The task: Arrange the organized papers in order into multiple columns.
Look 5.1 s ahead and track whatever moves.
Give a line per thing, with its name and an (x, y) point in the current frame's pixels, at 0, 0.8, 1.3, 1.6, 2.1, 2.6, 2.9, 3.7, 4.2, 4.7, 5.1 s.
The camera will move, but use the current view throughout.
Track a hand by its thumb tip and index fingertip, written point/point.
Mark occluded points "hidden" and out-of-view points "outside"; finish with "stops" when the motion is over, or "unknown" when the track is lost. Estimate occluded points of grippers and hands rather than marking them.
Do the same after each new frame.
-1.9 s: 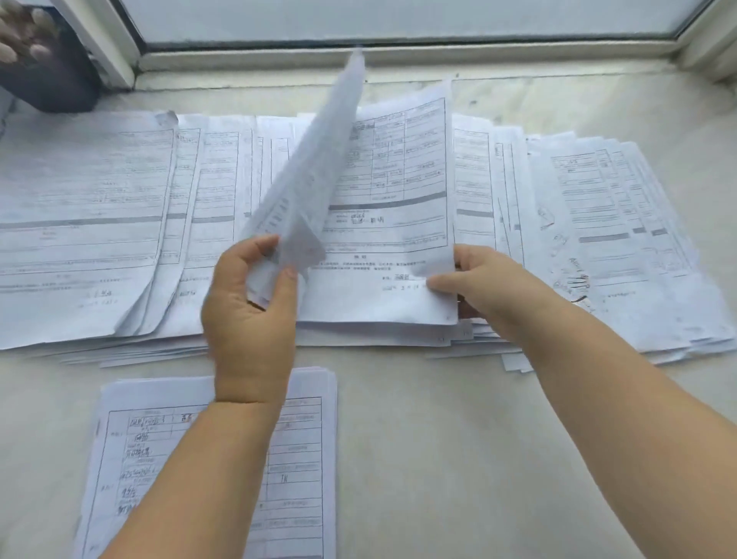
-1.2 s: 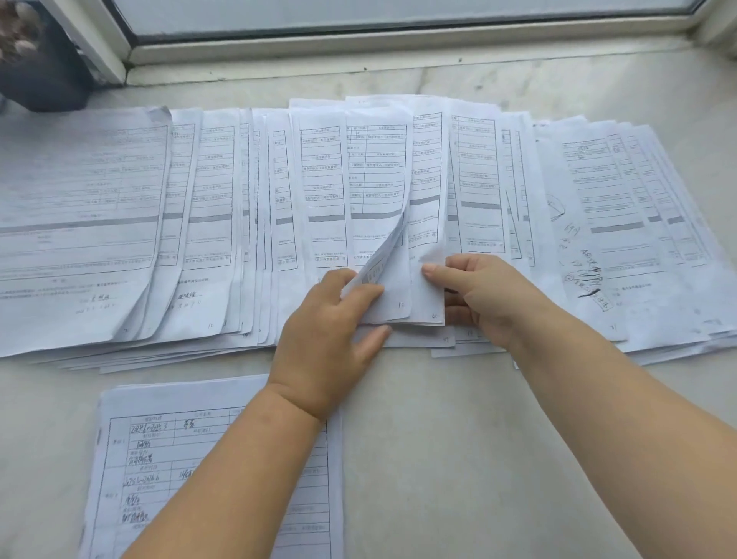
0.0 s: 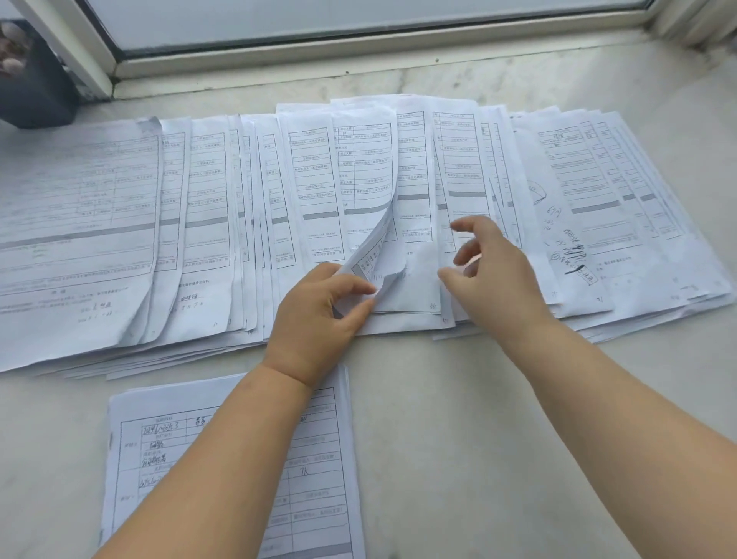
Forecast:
stapled handwritten form set: (230, 484) (230, 484) (230, 484) (252, 489) (255, 496) (248, 521) (248, 527) (294, 474) (432, 64) (351, 136) (320, 140)
fanned-out batch of forms: (322, 213) (293, 200) (293, 200) (293, 200) (293, 200) (293, 200) (293, 200) (293, 200) (293, 200) (293, 200) (268, 219)
left hand: (372, 298)/(377, 292) outside outside outside outside outside outside outside (206, 388)/(211, 354) (324, 316)/(288, 289) (289, 319)/(283, 323)
right hand: (446, 266)/(445, 228) outside outside outside outside outside outside outside (472, 238)/(495, 252) (352, 212)/(354, 218) (354, 230)/(356, 235)

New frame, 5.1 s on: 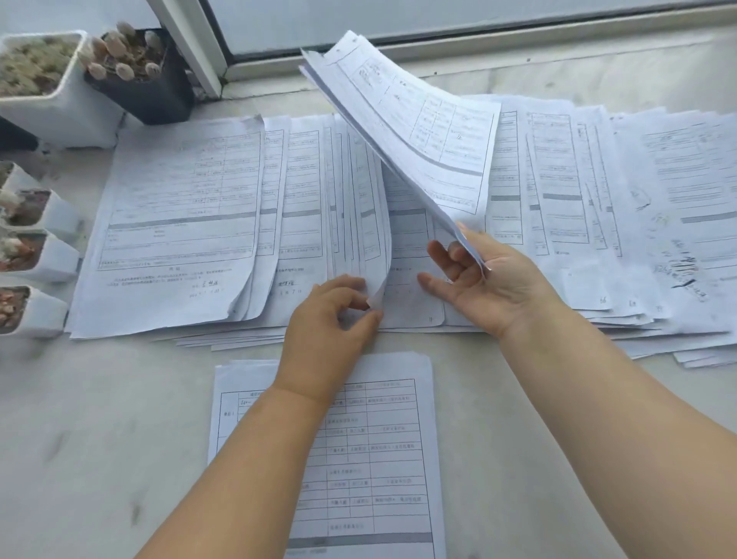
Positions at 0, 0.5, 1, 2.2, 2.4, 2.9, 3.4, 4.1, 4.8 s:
stapled handwritten form set: (417, 138) (427, 145) (424, 141) (320, 196) (379, 213) (369, 215) (367, 213) hidden hidden
fanned-out batch of forms: (357, 213) (357, 213) (359, 213) (231, 146) (346, 215) (345, 213) (344, 211) (359, 217) (359, 217)
left hand: (378, 310)/(375, 313) (339, 289)/(351, 283) (368, 323)/(376, 262) (203, 255)/(205, 240) (301, 319)/(337, 277) (330, 314)/(343, 288) (331, 318)/(343, 287) (328, 374)/(336, 339) outside
right hand: (449, 227)/(454, 232) (455, 226)/(459, 230) (451, 223)/(454, 226) (389, 252)/(392, 263) (399, 255)/(412, 233) (398, 302)/(386, 293) (401, 314)/(384, 281) (471, 461)/(461, 473) outside

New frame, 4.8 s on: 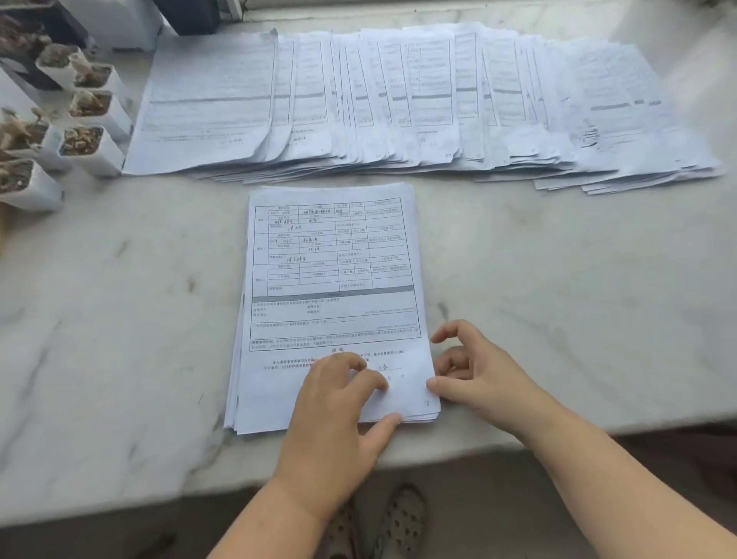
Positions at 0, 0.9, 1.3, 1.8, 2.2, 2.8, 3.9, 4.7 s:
thick stapled form set: (332, 302) (334, 294) (336, 294) (338, 292) (336, 293) (334, 293) (354, 279) (450, 54)
left hand: (397, 415)/(384, 396) (347, 376)/(340, 362) (380, 397)/(365, 396) (353, 369)/(337, 403) (349, 366)/(329, 396) (350, 369)/(335, 400) (351, 342)/(368, 342) (326, 147)/(323, 124)
right hand: (429, 381)/(431, 346) (419, 380)/(423, 346) (397, 370)/(406, 374) (415, 380)/(403, 350) (388, 380)/(405, 327) (395, 385)/(394, 343) (441, 332)/(426, 333) (413, 90)/(404, 72)

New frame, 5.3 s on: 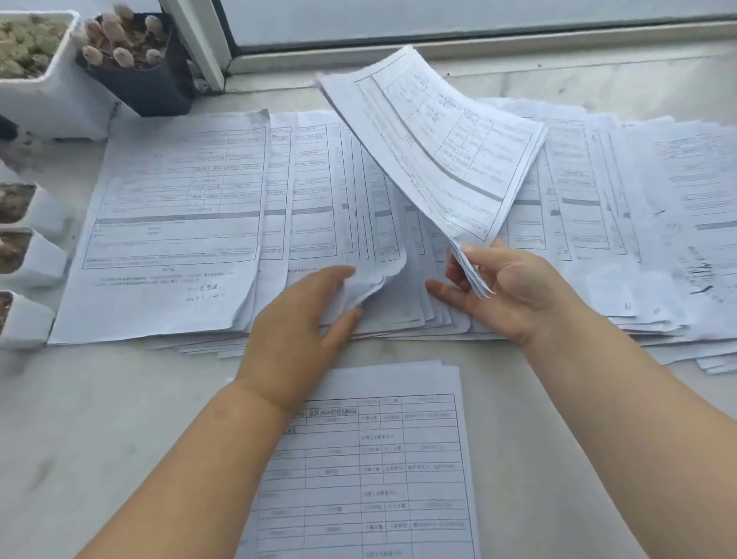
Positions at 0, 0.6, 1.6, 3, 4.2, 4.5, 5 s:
thick stapled form set: (438, 156) (450, 144) (492, 157) (575, 163) (539, 153) (384, 218) (455, 224)
fanned-out batch of forms: (363, 213) (366, 221) (365, 221) (379, 221) (239, 166) (311, 169) (387, 211)
left hand: (357, 304)/(355, 266) (374, 310)/(368, 286) (336, 298)/(351, 231) (378, 318)/(371, 295) (276, 288)/(283, 290) (302, 287)/(299, 264) (337, 321)/(368, 272)
right hand: (452, 255)/(454, 243) (457, 255)/(458, 243) (464, 258)/(470, 251) (548, 255)/(562, 242) (629, 242)/(598, 218) (461, 264)/(439, 253) (457, 264)/(471, 285)

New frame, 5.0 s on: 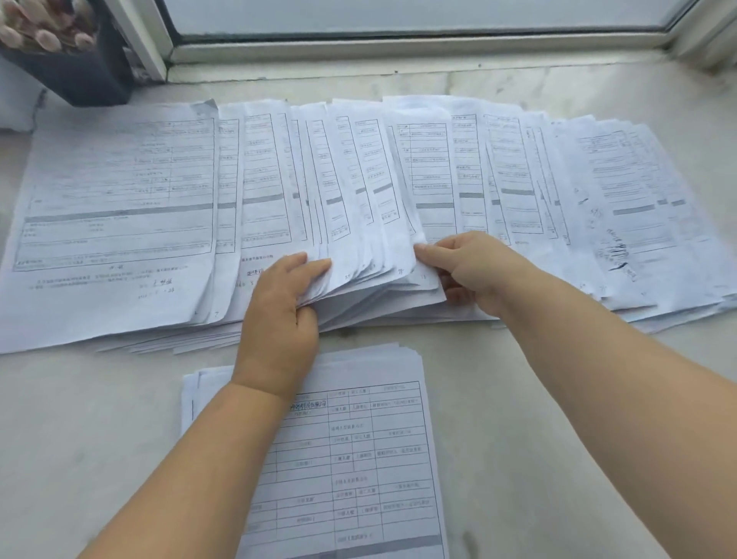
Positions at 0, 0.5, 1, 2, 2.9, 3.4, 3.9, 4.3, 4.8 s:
thin printed form set: (328, 467) (328, 467) (328, 467) (328, 467) (321, 491) (323, 526) (506, 399) outside outside
left hand: (297, 311)/(325, 262) (295, 307)/(325, 260) (319, 310)/(331, 272) outside outside outside outside outside (692, 302)/(674, 262)
right hand: (409, 251)/(423, 270) (427, 266)/(422, 260) (433, 273)/(439, 279) outside outside outside outside outside outside

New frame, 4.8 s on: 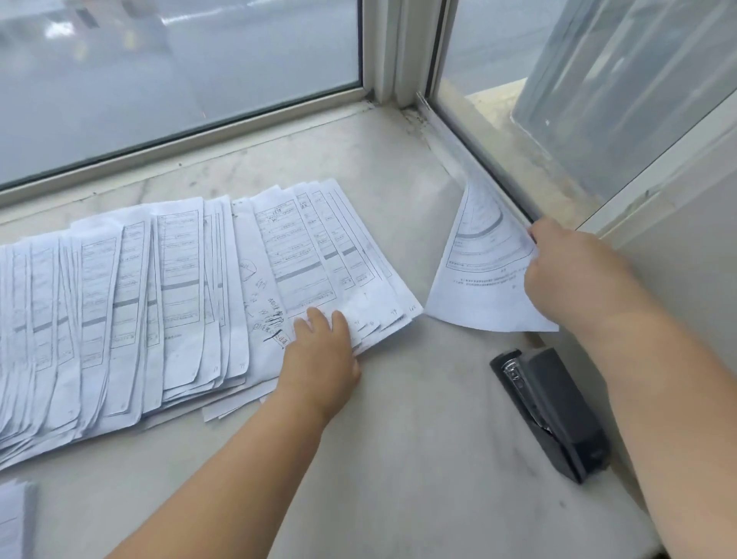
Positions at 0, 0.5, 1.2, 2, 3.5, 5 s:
thin printed form set: (484, 259) (363, 280) (385, 270) stops
filled-in paper form set: (14, 524) (14, 524) (14, 524) (14, 524) outside outside
small batch of overlapping forms: (322, 265) (279, 260) (315, 281) stops
left hand: (344, 351)/(331, 314) (288, 341)/(271, 316) (219, 487)/(235, 454) outside outside outside
right hand: (554, 256)/(539, 250) (442, 291)/(423, 294) (290, 455)/(286, 473) outside outside outside

